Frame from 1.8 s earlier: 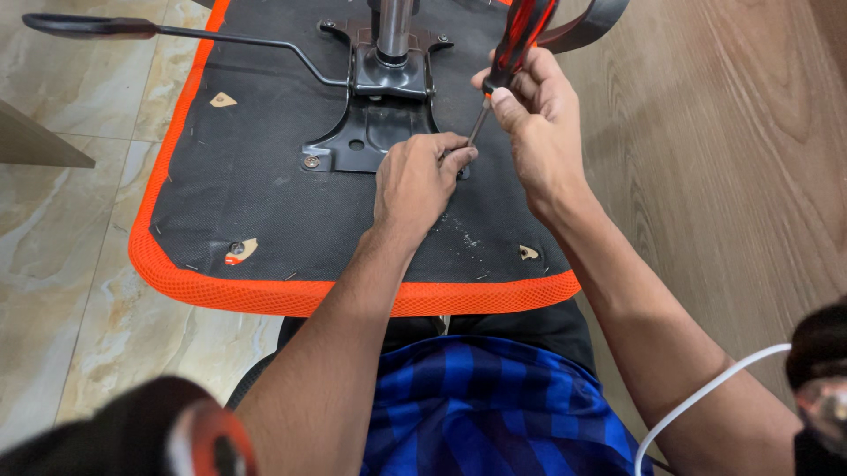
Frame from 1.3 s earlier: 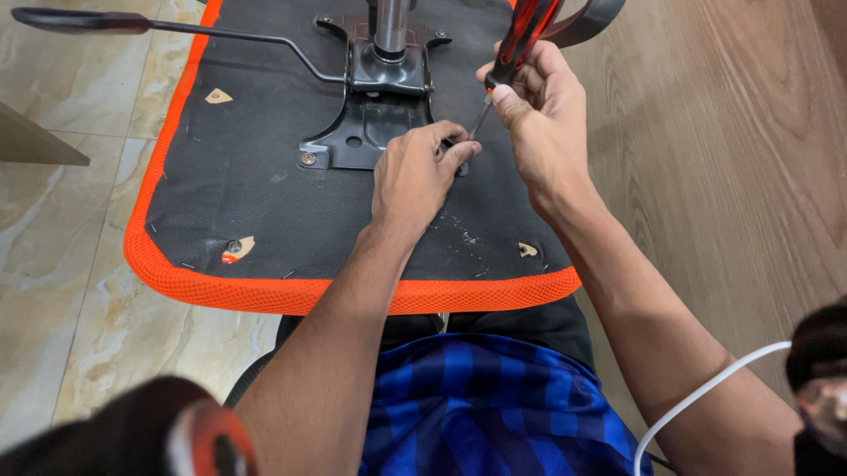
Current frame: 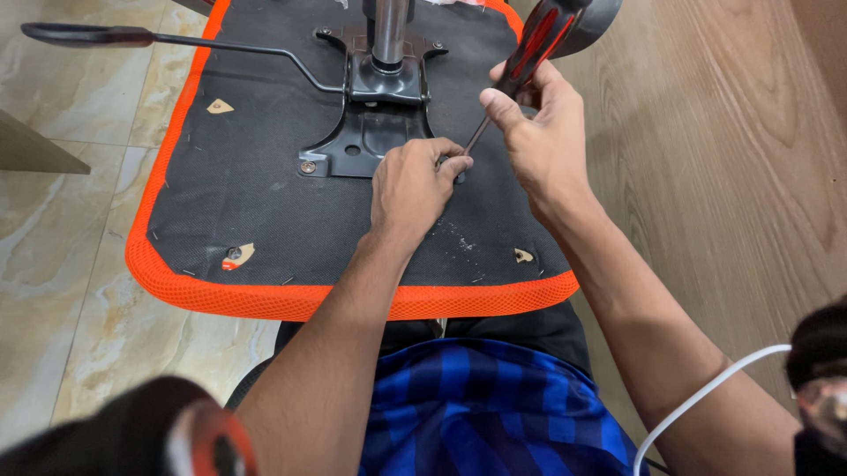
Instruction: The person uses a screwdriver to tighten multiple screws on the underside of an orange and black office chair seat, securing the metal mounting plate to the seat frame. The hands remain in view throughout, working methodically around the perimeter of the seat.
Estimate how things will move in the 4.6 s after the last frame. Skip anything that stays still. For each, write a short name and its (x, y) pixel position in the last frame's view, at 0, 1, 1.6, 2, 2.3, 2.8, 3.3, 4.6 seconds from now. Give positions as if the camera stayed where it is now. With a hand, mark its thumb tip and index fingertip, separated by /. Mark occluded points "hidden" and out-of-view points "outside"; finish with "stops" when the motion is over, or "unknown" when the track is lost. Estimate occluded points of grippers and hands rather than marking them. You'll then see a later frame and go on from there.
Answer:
red and black screwdriver: (516, 73) (504, 68) (508, 70) (505, 70) (506, 72) (491, 69) (418, 84) (410, 89)
left hand: (465, 163)/(462, 157) (467, 164)/(460, 159) (467, 161)/(462, 149) (466, 163)/(459, 158) (468, 158)/(462, 152) (465, 155)/(459, 146) (439, 117)/(436, 126) (431, 122)/(425, 149)
right hand: (487, 97)/(497, 72) (485, 91)/(489, 70) (497, 94)/(499, 54) (490, 96)/(493, 61) (479, 97)/(497, 73) (477, 95)/(476, 55) (479, 104)/(470, 78) (452, 173)/(456, 162)

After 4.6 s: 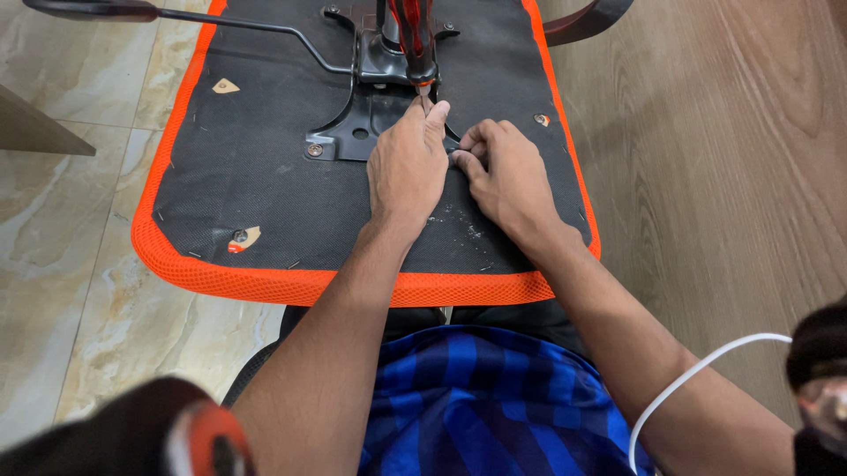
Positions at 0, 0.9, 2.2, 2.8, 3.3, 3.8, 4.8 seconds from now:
right hand: (462, 158)/(466, 147) (465, 157)/(452, 141) (466, 164)/(465, 137) (469, 162)/(471, 152) (469, 155)/(462, 141) (465, 161)/(455, 132) (465, 155)/(465, 130)

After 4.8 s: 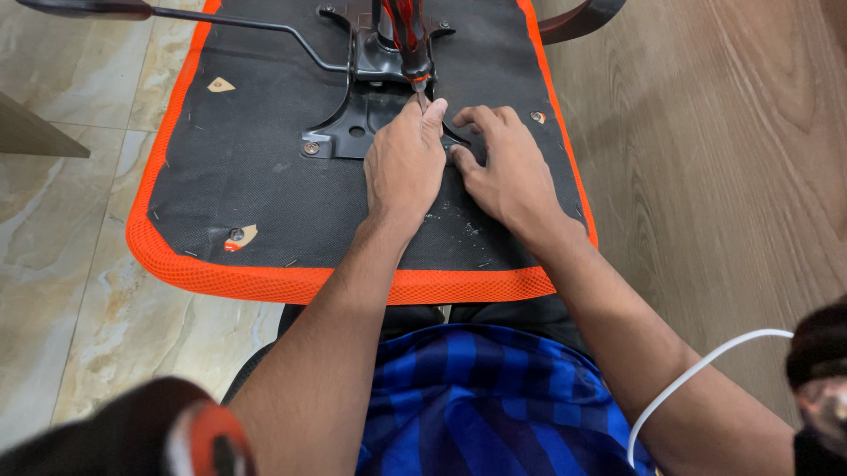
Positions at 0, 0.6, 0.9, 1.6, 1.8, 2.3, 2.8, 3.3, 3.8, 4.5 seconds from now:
right hand: (461, 153)/(461, 128) (462, 159)/(476, 155) (464, 154)/(462, 122) (462, 157)/(474, 151) (468, 157)/(457, 132) (461, 157)/(447, 137) (462, 156)/(458, 129) (462, 157)/(458, 127) (459, 158)/(469, 136) (466, 154)/(456, 139)

